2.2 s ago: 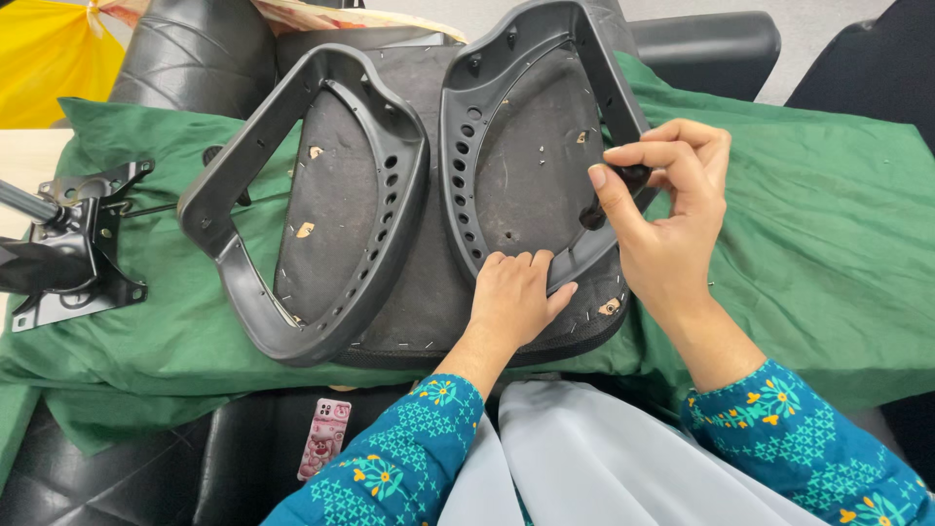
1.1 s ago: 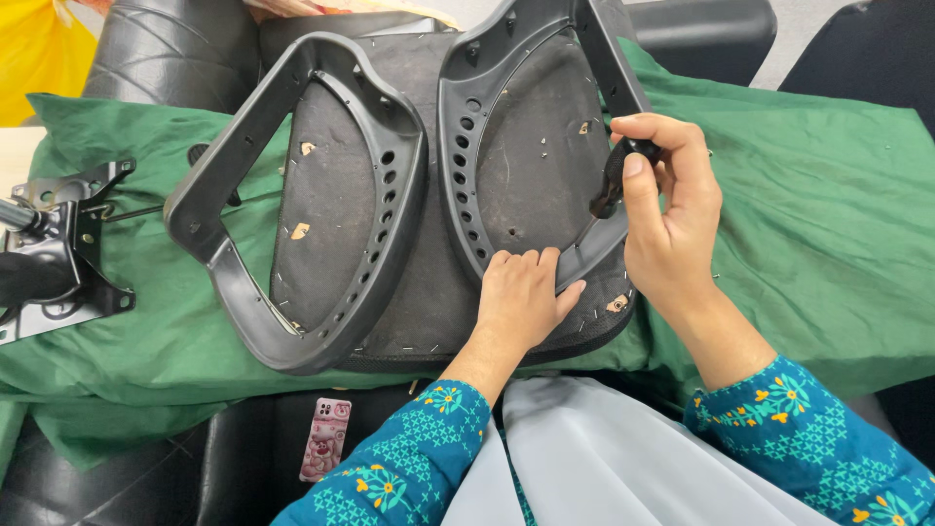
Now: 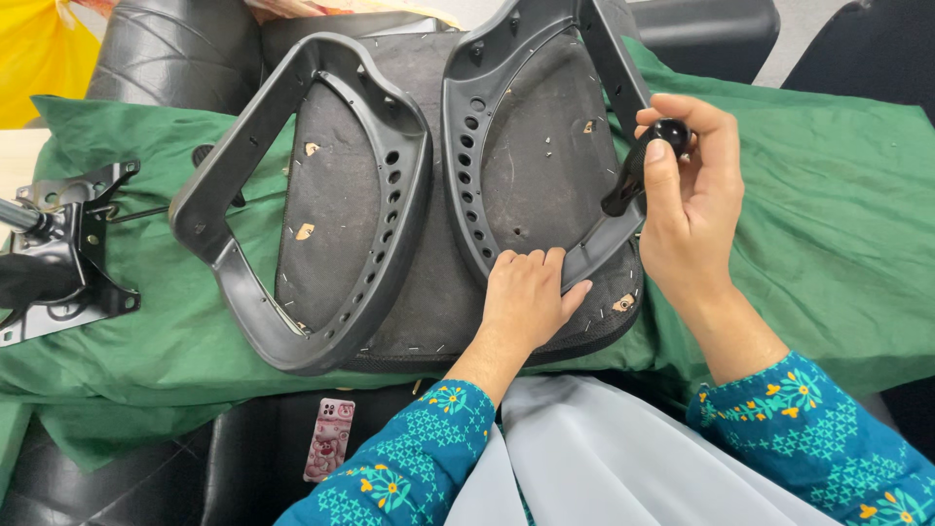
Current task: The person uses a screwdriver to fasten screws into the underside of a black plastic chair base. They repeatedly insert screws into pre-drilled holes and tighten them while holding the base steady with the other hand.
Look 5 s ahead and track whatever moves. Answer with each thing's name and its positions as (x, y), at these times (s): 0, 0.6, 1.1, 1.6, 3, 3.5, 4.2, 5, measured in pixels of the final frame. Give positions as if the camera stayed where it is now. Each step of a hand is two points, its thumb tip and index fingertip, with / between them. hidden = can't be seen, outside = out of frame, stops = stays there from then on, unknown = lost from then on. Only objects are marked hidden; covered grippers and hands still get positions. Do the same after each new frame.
black-handled screwdriver: (622, 194) (613, 199) (605, 206) (611, 209) (623, 190) (610, 197) (600, 202) (604, 204)
right hand: (655, 147)/(662, 114) (627, 150)/(631, 135) (615, 160)/(627, 153) (623, 157)/(630, 140) (664, 131)/(655, 103) (638, 148)/(628, 126) (626, 162)/(620, 138) (606, 150)/(622, 137)

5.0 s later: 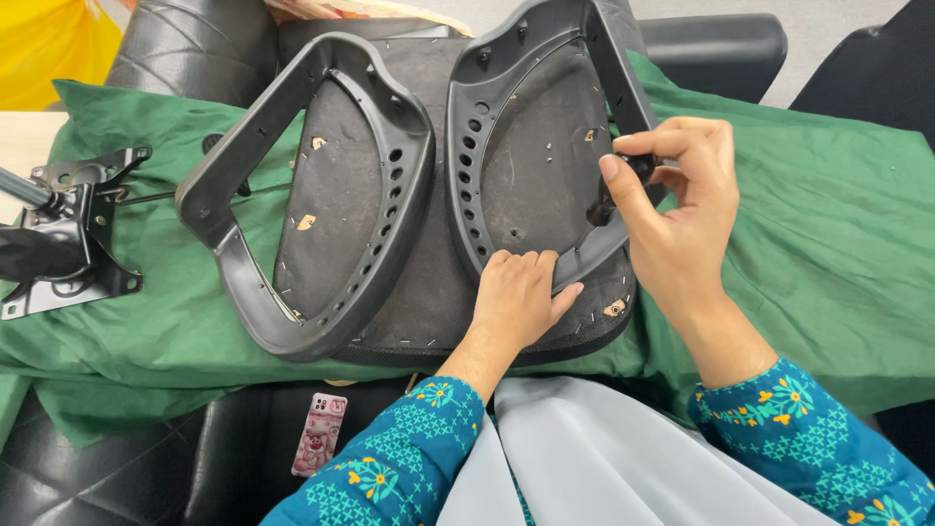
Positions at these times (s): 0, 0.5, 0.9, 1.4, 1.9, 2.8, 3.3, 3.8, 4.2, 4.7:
right hand: (608, 154)/(623, 141) (602, 163)/(615, 155) (631, 159)/(632, 131) (644, 156)/(639, 128) (647, 158)/(651, 136) (607, 160)/(619, 156) (616, 160)/(635, 146) (596, 180)/(621, 155) (648, 176)/(655, 132) (632, 168)/(632, 155)

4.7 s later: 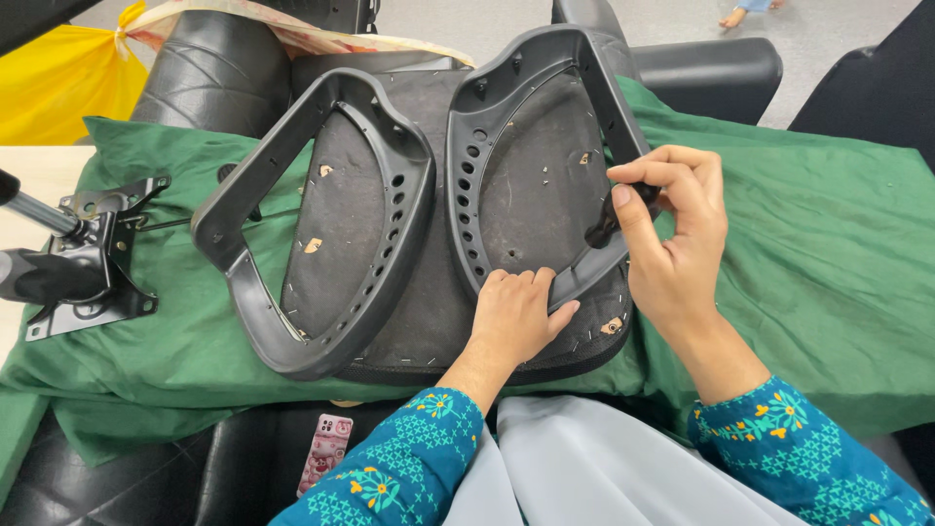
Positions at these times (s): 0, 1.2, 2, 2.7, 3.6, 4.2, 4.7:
black-handled screwdriver: (603, 228) (606, 233) (617, 225) (673, 216) (598, 234) stops
left hand: (574, 305)/(543, 290) (580, 305)/(548, 294) (576, 286)/(572, 271) (576, 287)/(566, 270) (575, 267)/(572, 266) (568, 271)/(568, 262) (579, 268)/(573, 267)
right hand: (619, 190)/(619, 178) (604, 192)/(626, 175) (616, 203)/(650, 159) (683, 194)/(739, 167) (635, 235)/(654, 258) stops

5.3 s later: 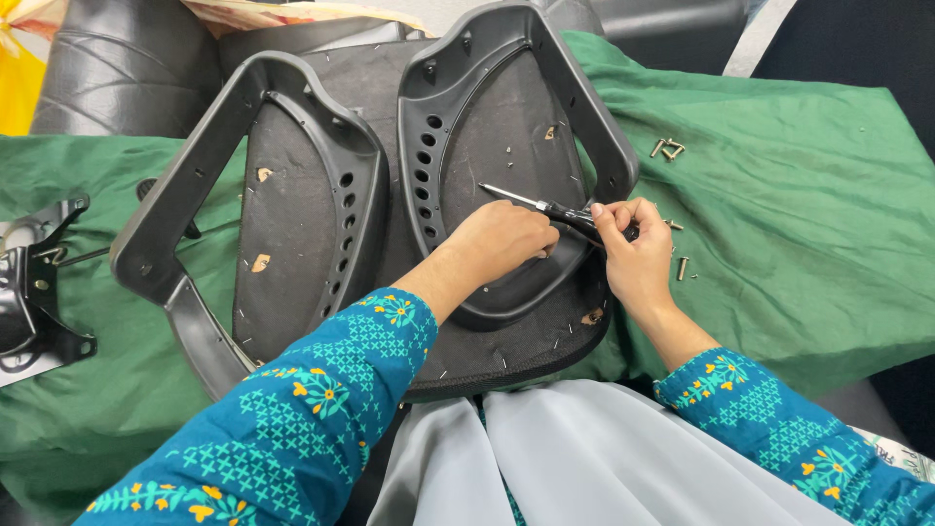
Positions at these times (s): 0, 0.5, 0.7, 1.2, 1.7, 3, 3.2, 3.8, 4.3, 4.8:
left hand: (544, 254)/(535, 252) (549, 258)/(540, 258) (548, 254)/(540, 257) (550, 255)/(545, 253) (543, 251)/(543, 249) (550, 258)/(534, 244) (555, 258)/(536, 250) (550, 254)/(526, 247) (552, 249)/(526, 248) (529, 238)/(506, 247)
right hand: (599, 207)/(621, 231) (601, 206)/(623, 232) (600, 205)/(622, 229) (602, 204)/(623, 229) (602, 206)/(622, 230) (597, 204)/(619, 229) (603, 204)/(621, 229) (598, 203)/(617, 227) (600, 203)/(617, 227) (593, 213)/(611, 208)

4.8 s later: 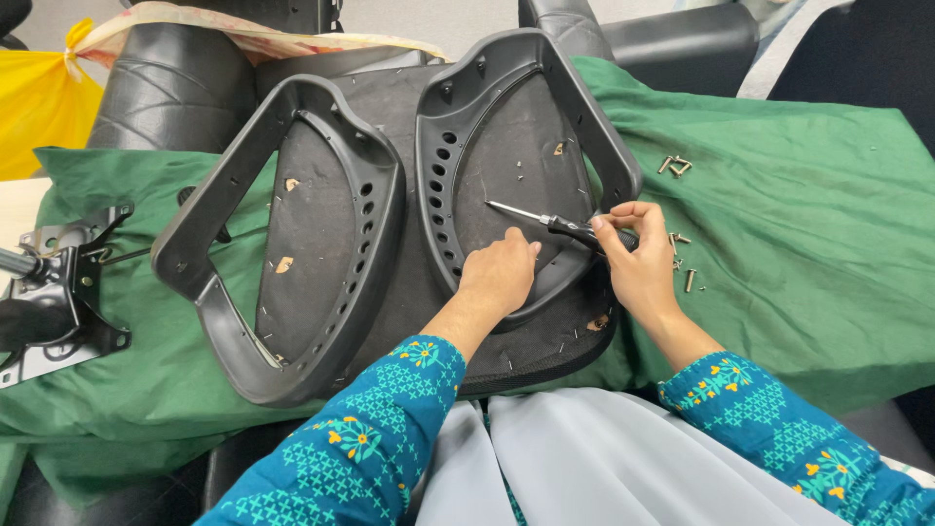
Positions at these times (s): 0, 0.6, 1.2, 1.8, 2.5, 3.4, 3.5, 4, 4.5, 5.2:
black-handled screwdriver: (560, 225) (554, 215) (566, 206) (571, 205) (566, 224) (519, 235) (508, 242) (504, 270) (495, 258) (486, 263)
left hand: (536, 247)/(514, 255) (513, 204)/(505, 221) (504, 195)/(497, 194) (460, 263)/(415, 219) (454, 257)/(410, 230) (488, 293)/(478, 287) (487, 292)/(477, 286) (488, 304)/(476, 301) stops
right hand: (599, 222)/(617, 218) (575, 241)/(584, 217) (588, 228)/(592, 213) (590, 225)/(595, 211) (572, 212)/(613, 185) (511, 233)/(526, 191) (500, 234)/(512, 190) (484, 201)/(482, 214) (495, 194)/(471, 172) (483, 203)/(478, 194)

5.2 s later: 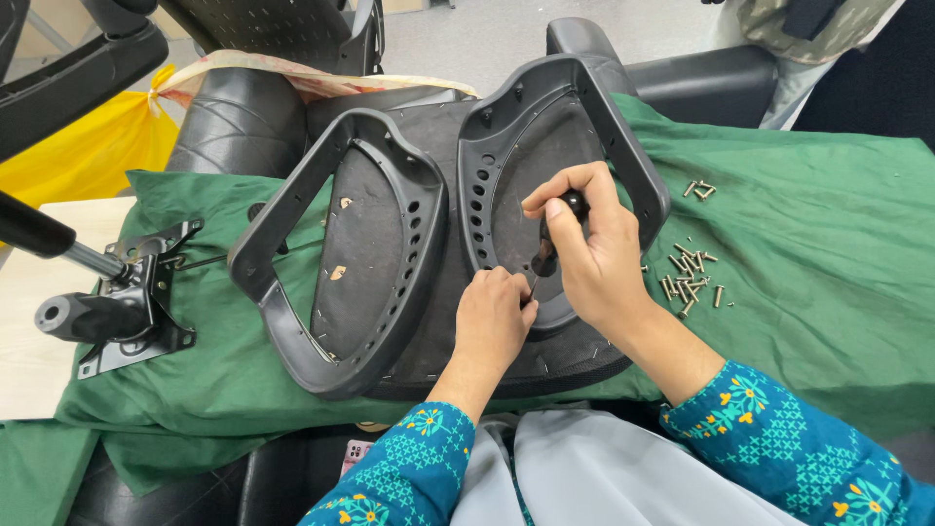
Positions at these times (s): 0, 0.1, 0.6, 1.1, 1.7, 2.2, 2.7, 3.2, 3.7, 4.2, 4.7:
black-handled screwdriver: (549, 251) (549, 255) (564, 244) (565, 240) (551, 241) (538, 252) (541, 258) (542, 264) (542, 255) stops
right hand: (549, 197)/(543, 191) (542, 199)/(544, 194) (588, 187)/(594, 173) (591, 190)/(597, 164) (574, 199)/(571, 173) (543, 213)/(537, 187) (535, 224)/(542, 207) (524, 233)/(539, 209) (527, 249)/(541, 217) (550, 230)/(539, 208) (555, 217)/(549, 192)

